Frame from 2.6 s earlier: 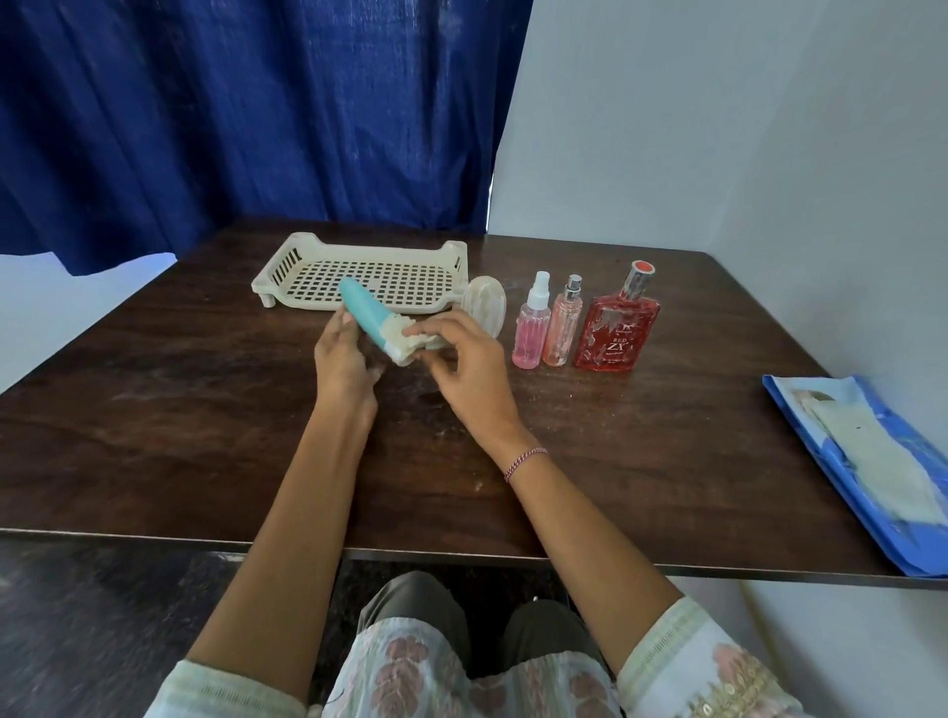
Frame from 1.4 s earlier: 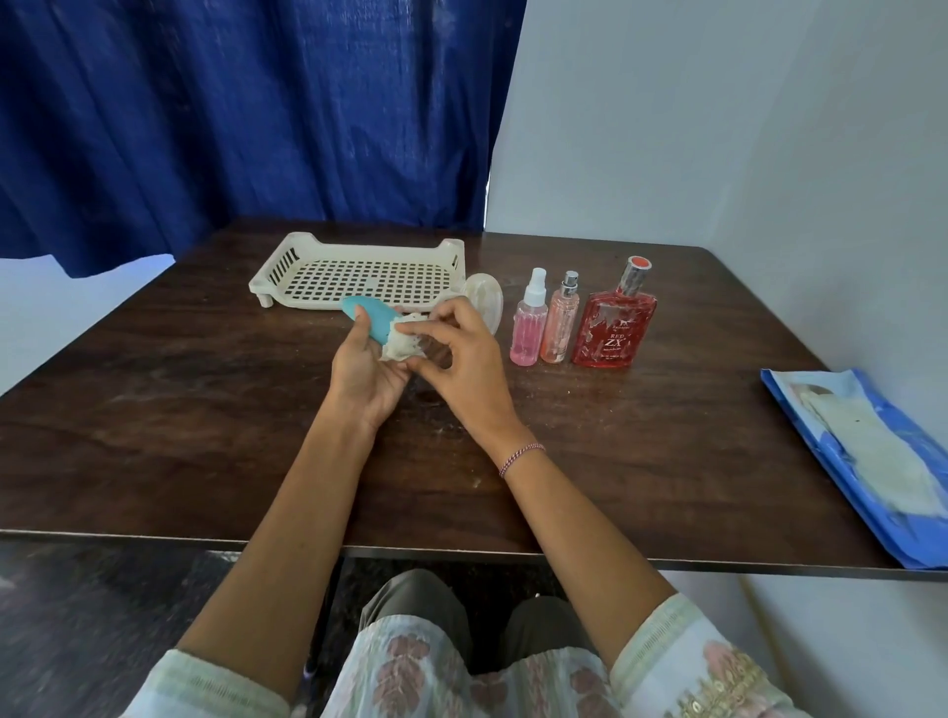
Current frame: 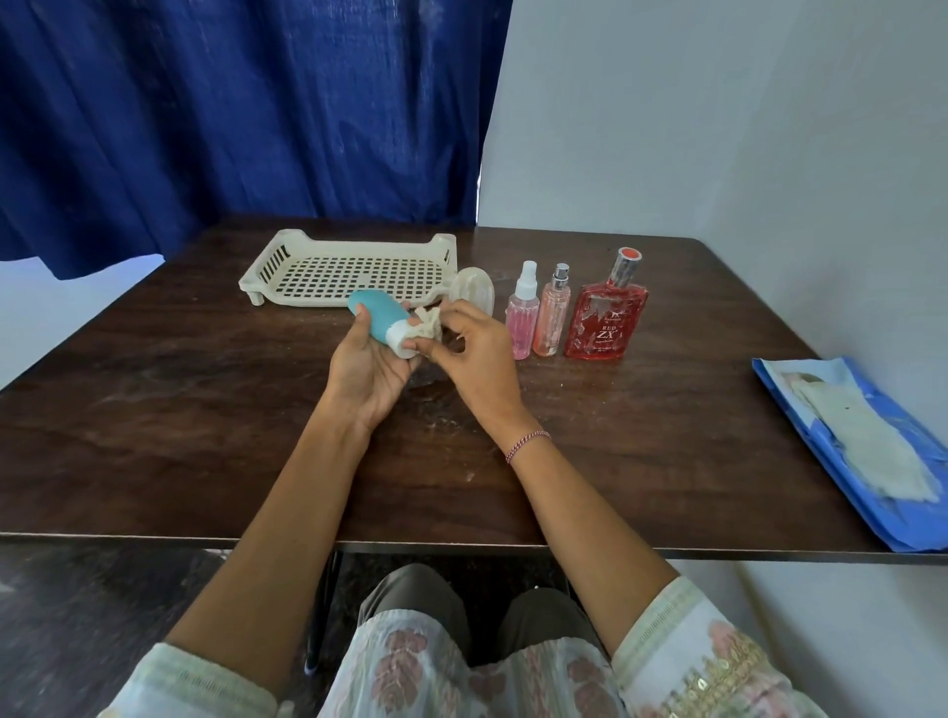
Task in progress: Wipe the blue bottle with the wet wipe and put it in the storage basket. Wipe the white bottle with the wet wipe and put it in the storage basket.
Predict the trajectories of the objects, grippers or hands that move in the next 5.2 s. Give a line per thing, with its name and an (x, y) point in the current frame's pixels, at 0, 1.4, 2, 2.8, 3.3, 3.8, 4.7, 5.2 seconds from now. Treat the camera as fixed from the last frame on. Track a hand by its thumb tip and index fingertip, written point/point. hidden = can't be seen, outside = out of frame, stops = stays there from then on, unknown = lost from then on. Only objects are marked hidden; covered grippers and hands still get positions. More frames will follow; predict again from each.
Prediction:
blue squeeze bottle: (384, 321) (383, 308) (374, 285) (265, 232) (268, 248) (273, 251) stops
crumpled white wet wipe: (427, 324) (439, 376) stops
white squeeze bottle: (472, 292) (472, 292) (472, 292) (472, 292) (472, 292) (472, 292) (472, 292) (461, 322)
left hand: (363, 304)/(409, 303) (402, 306)/(374, 287) (388, 288)/(356, 278) (239, 236)/(239, 227) (237, 252)/(239, 247) (234, 252)/(239, 248) (382, 239)/(391, 227) (446, 292)/(456, 274)
right hand: (409, 337)/(426, 326) (416, 378)/(428, 352) (387, 321)/(407, 298) (281, 262)/(296, 243) (284, 280)/(299, 266) (287, 288)/(305, 262) (432, 236)/(423, 216) (486, 317)/(474, 301)

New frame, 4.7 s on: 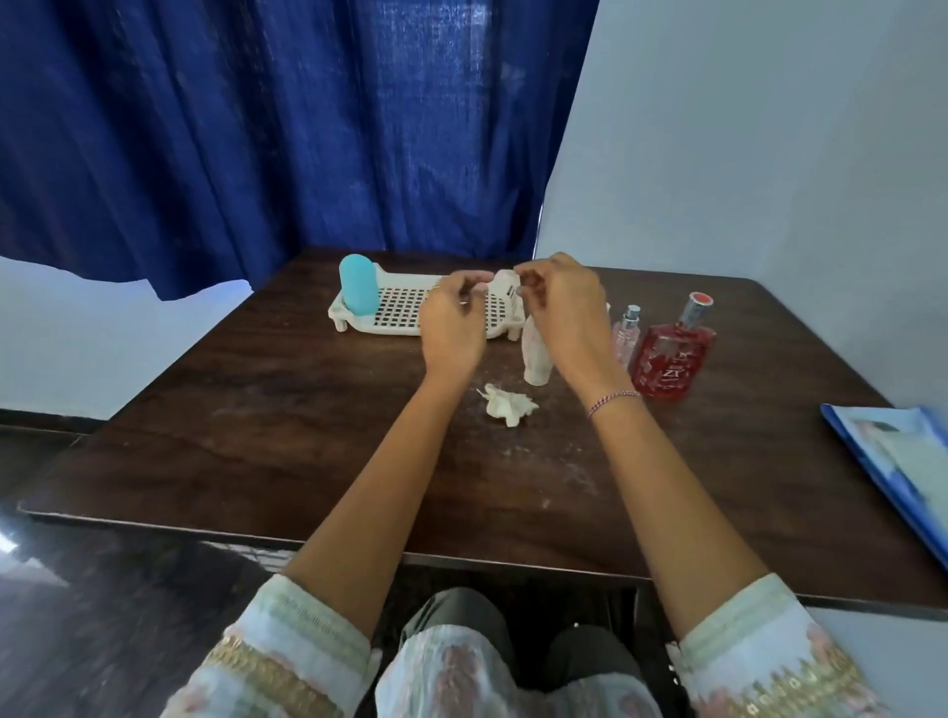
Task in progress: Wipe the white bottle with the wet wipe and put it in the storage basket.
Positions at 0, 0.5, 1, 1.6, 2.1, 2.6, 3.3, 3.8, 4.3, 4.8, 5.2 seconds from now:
crumpled white wet wipe: (508, 404) (508, 404) (508, 404) (512, 423) (533, 321) (510, 323) (520, 333) (509, 357) (509, 360) (503, 365) (515, 356)
white squeeze bottle: (536, 351) (542, 360) (512, 360) (507, 366) (509, 365) (503, 372) stops
left hand: (477, 283)/(484, 272) (531, 333)/(540, 316) (512, 332)/(520, 314) (501, 337)/(509, 321) (503, 337)/(510, 319) (504, 334)/(502, 312) (510, 347)/(508, 320) (489, 339)/(505, 320) (506, 337)/(505, 317) stops
right hand: (525, 283)/(516, 264) (573, 359)/(561, 343) (540, 334)/(531, 315) (501, 426)/(517, 403) (535, 330)/(539, 314) (512, 336)/(511, 316) (527, 339)/(527, 321) (512, 369)/(510, 354) (509, 372)/(508, 358) (507, 376)/(506, 365) (513, 369)/(512, 355)

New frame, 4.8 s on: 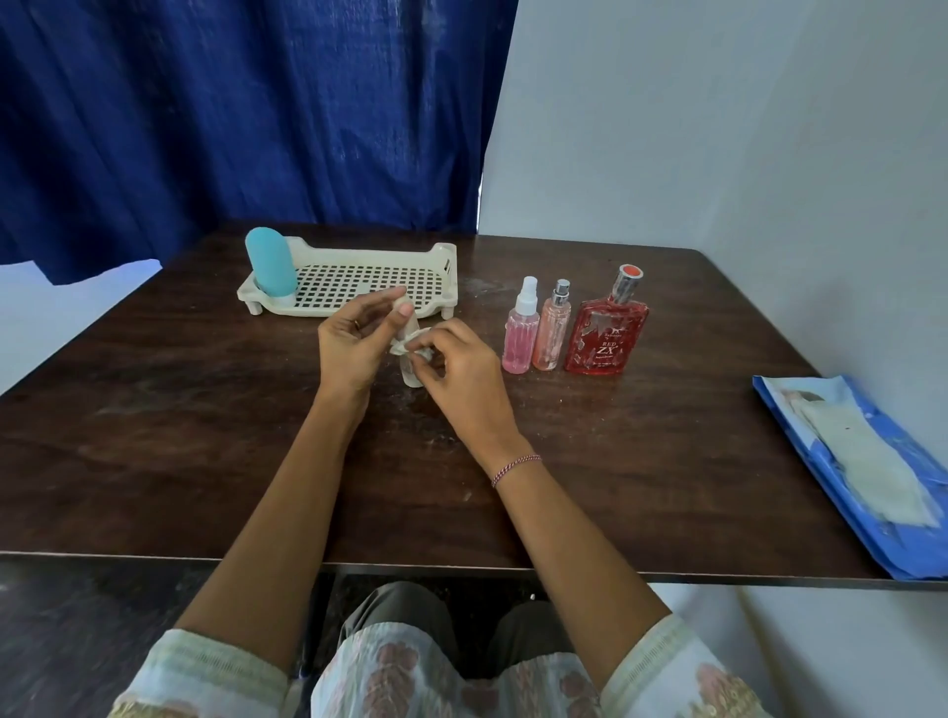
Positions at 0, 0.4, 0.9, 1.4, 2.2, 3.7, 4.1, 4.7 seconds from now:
crumpled white wet wipe: (406, 343) (418, 334) (407, 351) (402, 361) (405, 354) (423, 331) (401, 318) (408, 315)
left hand: (409, 308)/(400, 286) (415, 311)/(405, 289) (401, 305)/(394, 286) (395, 301)/(399, 276) (380, 300)/(407, 284) (397, 307)/(424, 294) stops
right hand: (415, 356)/(413, 344) (419, 348)/(417, 333) (413, 363)/(406, 348) (407, 370)/(401, 358) (409, 366)/(412, 348) (437, 333)/(430, 325) (418, 332)/(411, 316) (427, 326)/(421, 307)

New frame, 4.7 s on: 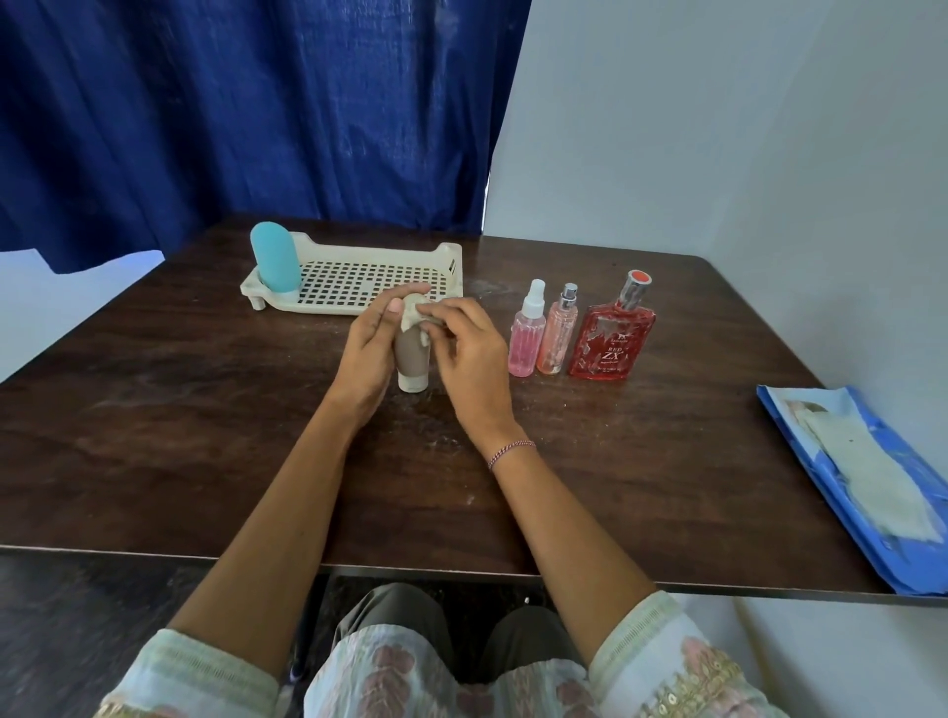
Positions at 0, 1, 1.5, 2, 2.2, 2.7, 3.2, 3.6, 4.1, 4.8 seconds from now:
crumpled white wet wipe: (415, 312) (433, 318) (433, 321) (436, 317) (427, 337) (428, 339) (421, 363) (440, 322) (423, 375) (431, 318)
left hand: (403, 303)/(431, 291) (396, 300)/(418, 295) (388, 306)/(409, 290) (413, 302)/(416, 288) (401, 299)/(407, 286) (406, 302)/(413, 287) (396, 295)/(406, 282) (410, 302)/(421, 292) (400, 297)/(408, 288) (407, 301)/(423, 293)
right hand: (434, 323)/(428, 304) (443, 321)/(445, 302) (435, 328)/(442, 308) (439, 326)/(448, 310) (433, 341)/(439, 328) (437, 346)/(440, 331) (430, 366)/(427, 353) (451, 329)/(447, 315) (429, 380)/(421, 367) (439, 328)/(445, 314)

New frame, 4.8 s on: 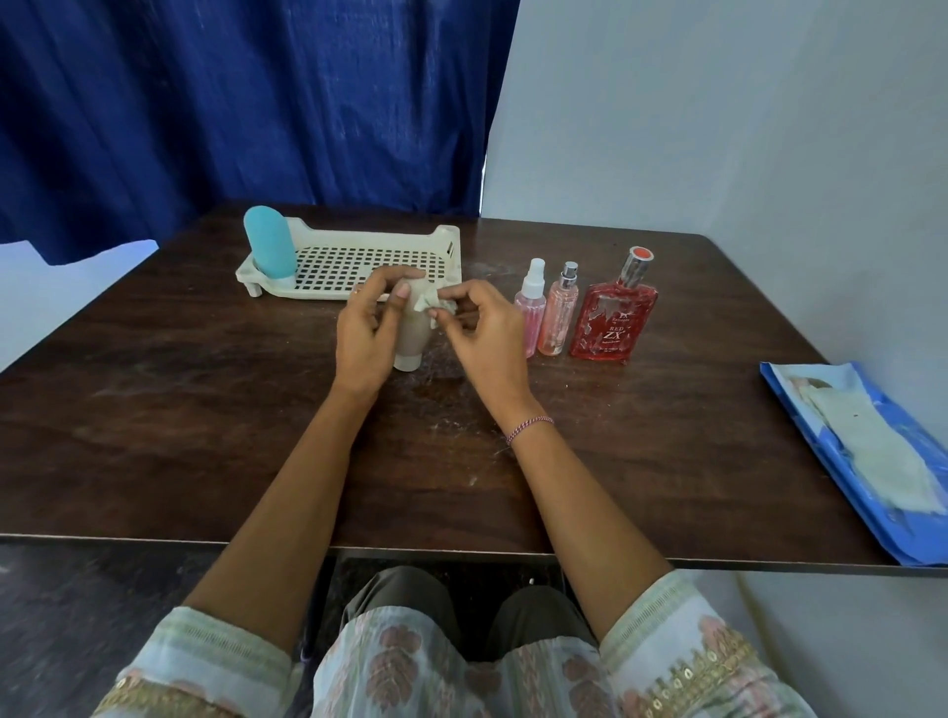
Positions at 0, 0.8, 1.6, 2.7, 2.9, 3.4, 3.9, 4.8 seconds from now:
crumpled white wet wipe: (430, 301) (417, 361) (419, 299) (441, 289) (435, 288) (415, 309) (419, 318) (423, 339)
white squeeze bottle: (412, 326) (408, 306) (418, 328) (425, 326) (428, 325) (420, 333) (421, 324) (420, 317)
left hand: (405, 283)/(420, 275) (421, 293)/(408, 262) (409, 300)/(429, 269) (421, 297)/(445, 271) (424, 301)/(444, 270) (416, 303)/(425, 272) (412, 289)/(419, 265) (415, 287)/(418, 264)
right hand: (438, 310)/(444, 296) (418, 364)/(418, 350) (428, 308)/(427, 290) (459, 287)/(456, 276) (453, 290)/(449, 278) (432, 317)/(428, 304) (435, 323)/(429, 309) (439, 334)/(432, 322)

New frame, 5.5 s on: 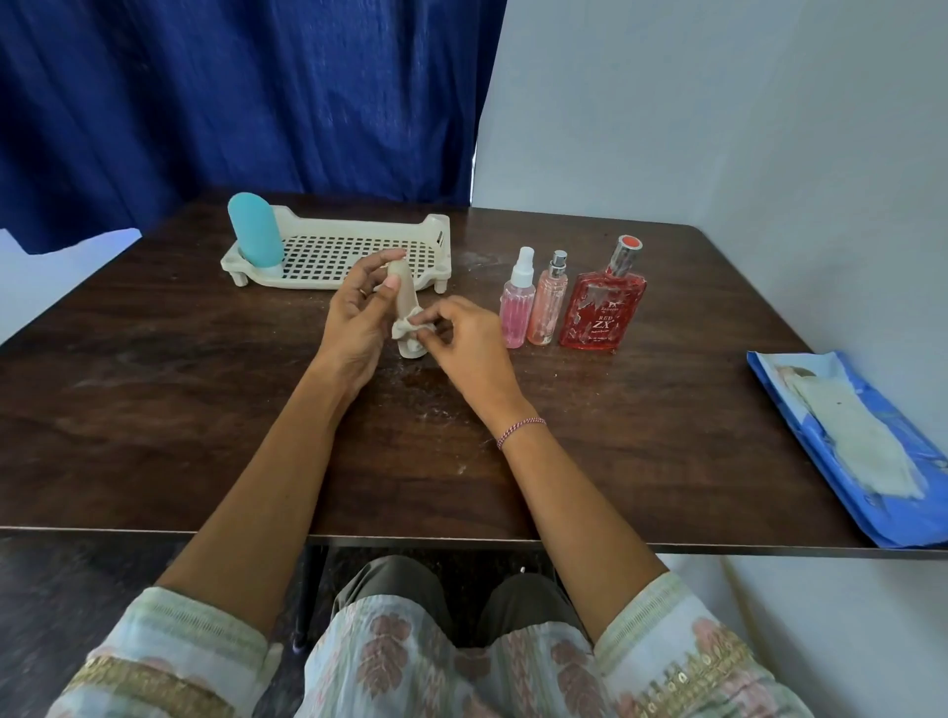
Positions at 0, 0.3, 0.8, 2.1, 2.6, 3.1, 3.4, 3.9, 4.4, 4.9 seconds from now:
crumpled white wet wipe: (406, 327) (403, 331) (405, 347) (397, 343) (405, 337) (408, 322) (398, 322) (404, 319) (401, 320) (416, 312)
left hand: (403, 275)/(407, 254) (404, 277)/(408, 255) (398, 272)/(413, 244) (362, 262)/(393, 250) (378, 263)/(406, 254) (376, 263)/(402, 256) (380, 264)/(406, 257) (386, 268)/(409, 258) (387, 274)/(411, 263) (390, 276)/(415, 269)
right hand: (420, 332)/(418, 320) (416, 336)/(415, 325) (412, 345)/(410, 334) (404, 345)/(396, 336) (411, 341)/(408, 330) (417, 328)/(410, 317) (404, 335)/(399, 321) (409, 330)/(408, 296) (417, 327)/(412, 311) (432, 318)/(426, 305)

